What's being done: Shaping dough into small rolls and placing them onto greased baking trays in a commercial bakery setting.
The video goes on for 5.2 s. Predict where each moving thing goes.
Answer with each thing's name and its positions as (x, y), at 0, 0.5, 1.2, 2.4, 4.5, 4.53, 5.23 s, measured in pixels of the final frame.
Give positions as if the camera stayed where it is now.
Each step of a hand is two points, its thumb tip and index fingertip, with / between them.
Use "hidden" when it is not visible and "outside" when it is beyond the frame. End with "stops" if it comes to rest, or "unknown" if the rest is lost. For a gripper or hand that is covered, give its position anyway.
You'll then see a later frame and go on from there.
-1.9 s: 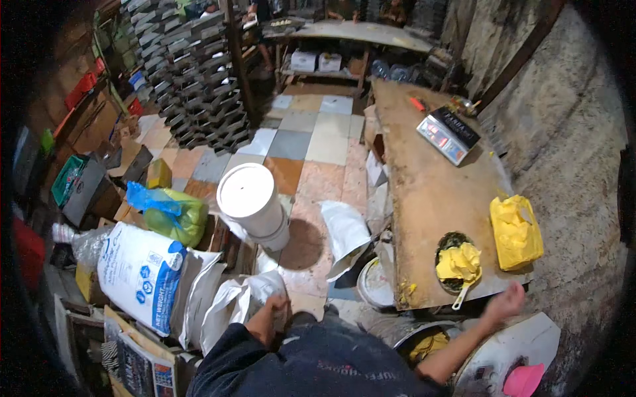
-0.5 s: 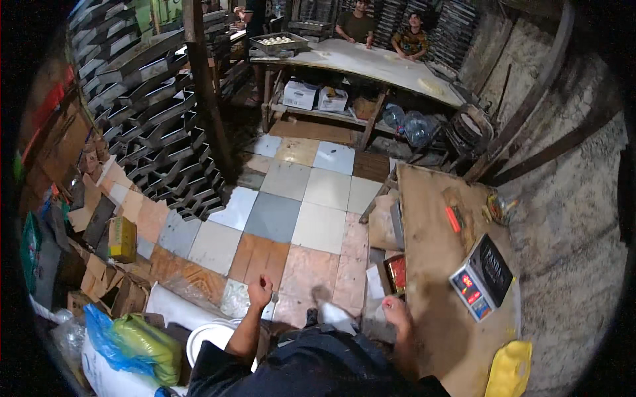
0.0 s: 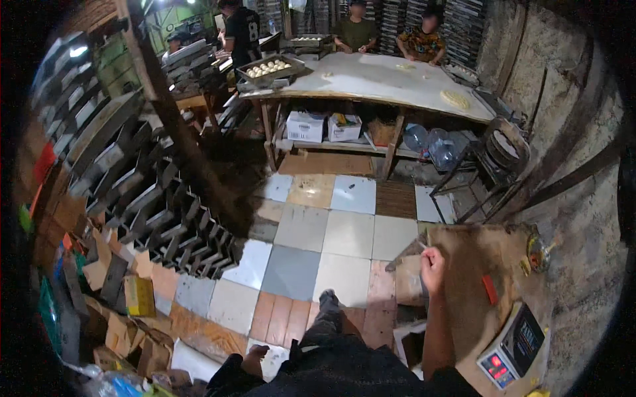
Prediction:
lump of dough scraps: (327, 74) (327, 74) (327, 74) (319, 76) (355, 57) (354, 55) (348, 68)
left hand: (268, 342)/(271, 343) (317, 233)/(314, 234) (293, 136)/(288, 135) (276, 101)/(269, 104) (328, 58)/(329, 60) (325, 60)/(327, 61) (278, 99)/(280, 103)
right hand: (420, 256)/(420, 254) (425, 224)/(425, 226) (370, 98)/(371, 99) (317, 81)/(316, 77) (354, 55)/(354, 54) (354, 52)/(354, 51) (354, 85)/(353, 80)

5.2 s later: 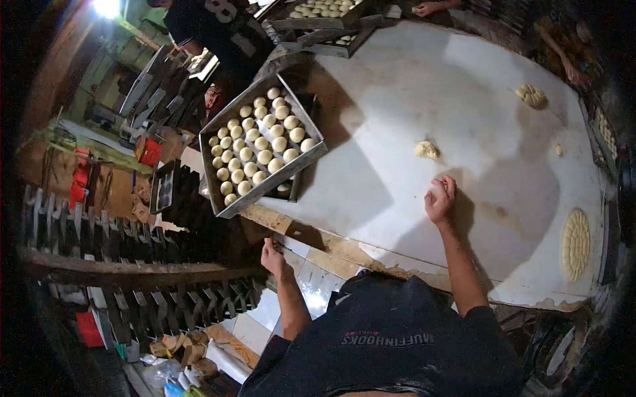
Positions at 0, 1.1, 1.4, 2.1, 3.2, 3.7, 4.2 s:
small dough ball: hidden hidden hidden hidden (513, 202) (442, 226) (398, 235)
small dough ball: hidden hidden hidden hidden (543, 267) (455, 233) (504, 259)
left hand: (267, 232)/(273, 236) (290, 192)/(274, 192) (300, 178)/(284, 180) (467, 218)/(468, 208) (523, 211)/(516, 199) (453, 222)/(452, 216) (409, 230)/(408, 221)
right hand: (430, 191)/(433, 178) (505, 273)/(504, 272) (502, 310)/(502, 308) (543, 262)/(546, 263) (545, 261)/(548, 262) (458, 224)/(466, 224) (506, 251)/(510, 251)

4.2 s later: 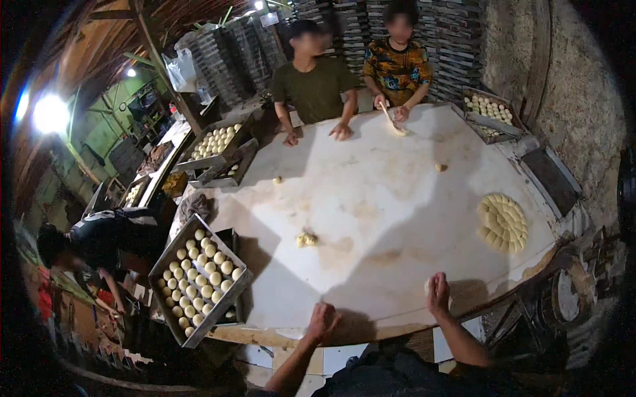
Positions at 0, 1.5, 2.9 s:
small dough ball: (322, 314) (342, 297) (295, 303)
small dough ball: (429, 288) (428, 288) (323, 293)
left hand: (330, 306)/(326, 300) (324, 303)/(322, 297) (298, 308)/(297, 291)
right hand: (426, 281)/(432, 278) (399, 289)/(400, 284) (323, 301)/(319, 276)

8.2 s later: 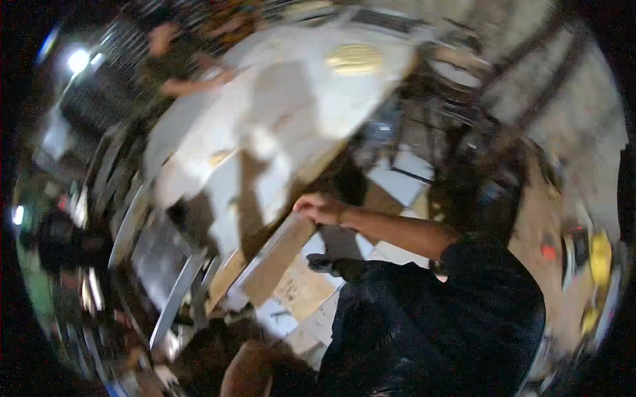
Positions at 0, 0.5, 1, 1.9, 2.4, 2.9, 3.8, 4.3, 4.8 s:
orange-handled pastry brush: hidden (585, 155) (578, 151) (574, 168) (352, 129) (153, 186) (148, 208) (152, 230) (152, 234)
right hand: (299, 213)/(294, 209) (467, 209)/(461, 210) (558, 200)/(561, 204) (560, 204)/(562, 209) (390, 111)/(382, 112) (135, 183)/(142, 178) (147, 211)/(148, 206) (164, 229)/(163, 230) (163, 233)/(161, 234)

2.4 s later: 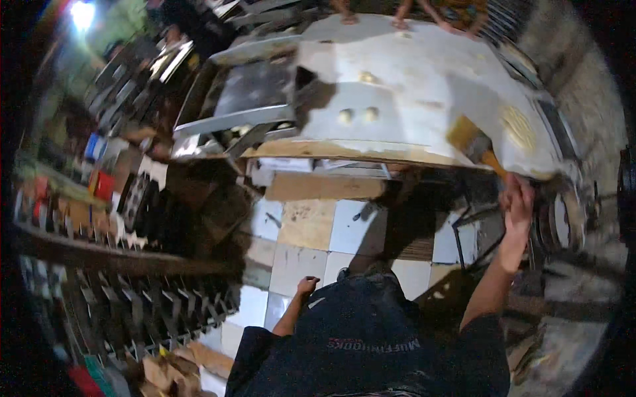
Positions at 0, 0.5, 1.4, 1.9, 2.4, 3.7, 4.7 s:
orange-handled pastry brush: (482, 152) (302, 45) (281, 54) (272, 66) (268, 69) (263, 74) (282, 78)
left hand: (318, 275)/(315, 276) (282, 295)/(284, 295) (275, 271)/(277, 273) (245, 168)/(225, 168) (277, 132)/(258, 126) (278, 133)/(256, 132) (271, 124)/(251, 123)
right hand: (510, 175)/(505, 170) (294, 27)/(303, 31) (277, 55)/(281, 53) (279, 76)/(278, 75) (274, 77)/(273, 77) (269, 84)/(268, 83) (274, 75)/(277, 70)

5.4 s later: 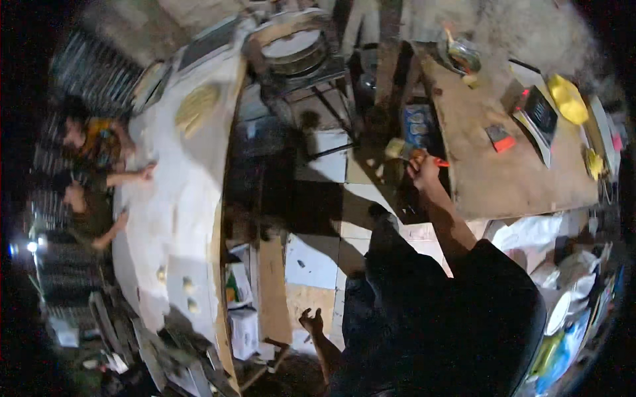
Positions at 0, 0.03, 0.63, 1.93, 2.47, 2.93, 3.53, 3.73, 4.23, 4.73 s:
round slab of divided dough: (197, 108) (197, 108) (197, 108) (197, 108) (216, 114) (206, 110) (141, 170) (162, 211) stops
orange-handled pastry brush: (412, 155) (424, 152) (470, 79) hidden hidden hidden hidden hidden hidden hidden
small dough ball: (193, 306) (193, 306) (193, 306) (193, 306) (193, 306) (193, 306) (193, 306) (193, 306) (193, 306) (195, 292)
left hand: (313, 307)/(301, 308) (320, 302)/(308, 301) (308, 292)/(301, 294) (199, 214)/(193, 216) (204, 123)/(194, 125) (188, 112)/(192, 110) (131, 169)/(126, 165) (135, 232)/(131, 236) (209, 285)/(205, 297) (202, 279)/(198, 287)
right hand: (424, 153)/(419, 155) (436, 147)/(430, 149) (474, 68)/(465, 63) (206, 103)/(206, 92) (210, 104)/(208, 98) (205, 93)/(205, 94) (136, 138)/(133, 139) (180, 158)/(175, 155) (197, 176)/(194, 173) (200, 172)/(198, 171)

